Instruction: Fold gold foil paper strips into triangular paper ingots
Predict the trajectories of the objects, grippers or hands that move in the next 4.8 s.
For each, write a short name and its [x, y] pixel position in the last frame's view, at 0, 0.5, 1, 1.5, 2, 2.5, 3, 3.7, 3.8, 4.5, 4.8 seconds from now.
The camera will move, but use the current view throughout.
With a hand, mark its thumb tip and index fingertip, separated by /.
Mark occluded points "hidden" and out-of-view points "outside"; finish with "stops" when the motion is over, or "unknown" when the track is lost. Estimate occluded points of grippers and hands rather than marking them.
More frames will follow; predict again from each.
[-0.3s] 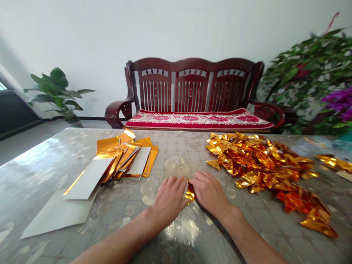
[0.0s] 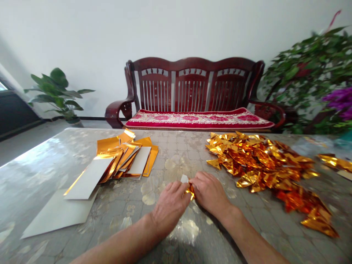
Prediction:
gold foil paper piece: [189, 188] [182, 181] [180, 175] [178, 172] stops
left hand: [188, 198]/[191, 195] [180, 189]/[178, 193] [183, 184]/[182, 183] [174, 180]/[175, 179] [179, 180]/[177, 181] [177, 181]/[178, 183] stops
right hand: [194, 183]/[193, 188] [191, 184]/[191, 189] [189, 187]/[183, 186] [190, 181]/[185, 177] [186, 177]/[185, 180] [187, 180]/[186, 181] stops

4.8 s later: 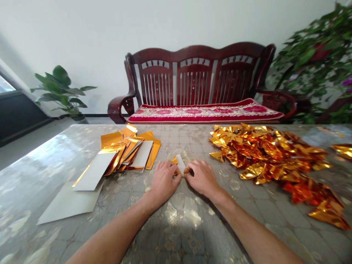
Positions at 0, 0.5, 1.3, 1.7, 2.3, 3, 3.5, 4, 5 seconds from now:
left hand: [179, 174]/[179, 176] [180, 174]/[177, 173] [177, 170]/[175, 173] [178, 168]/[175, 171] [173, 170]/[175, 171] [174, 167]/[171, 171] [174, 168]/[170, 170] [175, 169]/[177, 174] [179, 171]/[178, 172]
right hand: [188, 173]/[187, 174] [186, 174]/[186, 173] [186, 174]/[185, 172] [186, 174]/[182, 172] [183, 175]/[177, 178] [184, 174]/[177, 176] [185, 174]/[179, 175] [190, 173]/[182, 172] [190, 174]/[181, 176]

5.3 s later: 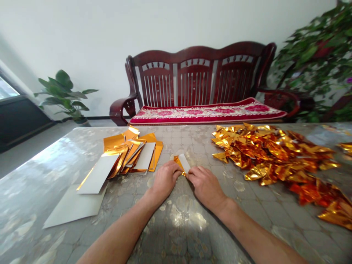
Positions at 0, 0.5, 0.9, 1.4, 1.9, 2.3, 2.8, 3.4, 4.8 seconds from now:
left hand: [180, 171]/[182, 174] [180, 171]/[180, 175] [179, 169]/[177, 160] [180, 168]/[180, 170] [180, 170]/[182, 174] [183, 177]/[190, 175] [181, 181]/[192, 177] [183, 178]/[190, 177] [187, 177]/[191, 180]
right hand: [190, 178]/[187, 180] [189, 177]/[184, 175] [191, 176]/[185, 175] [191, 172]/[190, 172] [192, 171]/[193, 169] [193, 171]/[193, 170] [193, 169]/[195, 171] [193, 169]/[194, 170] [198, 167]/[201, 165]

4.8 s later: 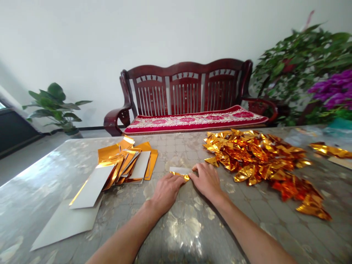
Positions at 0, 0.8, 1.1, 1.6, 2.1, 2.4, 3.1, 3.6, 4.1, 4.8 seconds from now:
gold foil paper piece: [181, 174] [180, 172] [180, 173] [181, 176] [182, 177] [182, 179] [184, 177] [185, 181] [185, 182] [177, 173]
left hand: [181, 183]/[185, 185] [177, 174]/[176, 172] [179, 171]/[178, 169] [178, 171]/[177, 174] [178, 173]/[177, 172] [176, 176]/[176, 178] [177, 177]/[177, 178] [182, 179]/[185, 181] [182, 180]/[185, 183] [175, 170]/[171, 171]
right hand: [191, 172]/[194, 171] [189, 168]/[190, 166] [185, 172]/[186, 171] [186, 171]/[188, 172] [187, 175]/[186, 172] [189, 175]/[188, 174] [189, 173]/[189, 169] [189, 176]/[187, 169] [187, 176]/[183, 168] [176, 190]/[177, 169]

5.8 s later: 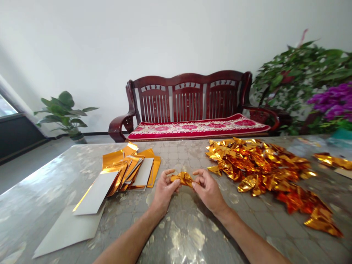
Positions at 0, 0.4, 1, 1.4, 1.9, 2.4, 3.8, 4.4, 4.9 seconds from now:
gold foil paper piece: [183, 179] [179, 177] [187, 180] [186, 181] [186, 182] [186, 182] [186, 185] stops
left hand: [181, 178]/[175, 171] [177, 176]/[170, 172] [181, 181]/[181, 182] [178, 179]/[177, 183] [179, 180]/[177, 184] [180, 180]/[178, 183] [179, 183]/[177, 182] [176, 186]/[180, 189] [181, 189]/[185, 193]
right hand: [192, 182]/[193, 175] [196, 187]/[190, 176] [196, 175]/[194, 175] [198, 174]/[192, 175] [195, 178]/[191, 174] [194, 178]/[195, 177] [196, 182]/[192, 180] [196, 187]/[188, 188] [196, 188]/[190, 191]

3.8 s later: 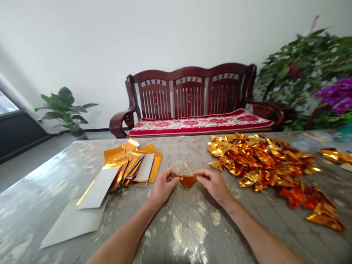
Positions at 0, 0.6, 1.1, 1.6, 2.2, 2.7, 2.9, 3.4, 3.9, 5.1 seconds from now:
left hand: [180, 178]/[179, 178] [178, 182]/[181, 184] [182, 184]/[187, 188] [180, 183]/[184, 186] [183, 183]/[187, 183] [182, 183]/[187, 183] [183, 185]/[188, 186] [182, 183]/[186, 185] [182, 182]/[186, 184] [181, 178]/[184, 176]
right hand: [197, 178]/[193, 175] [197, 182]/[190, 183] [197, 183]/[192, 187] [195, 182]/[191, 187] [192, 183]/[189, 186] [191, 184]/[187, 186] [192, 185]/[187, 186] [192, 184]/[187, 187] [195, 182]/[190, 185] [192, 177]/[186, 179]

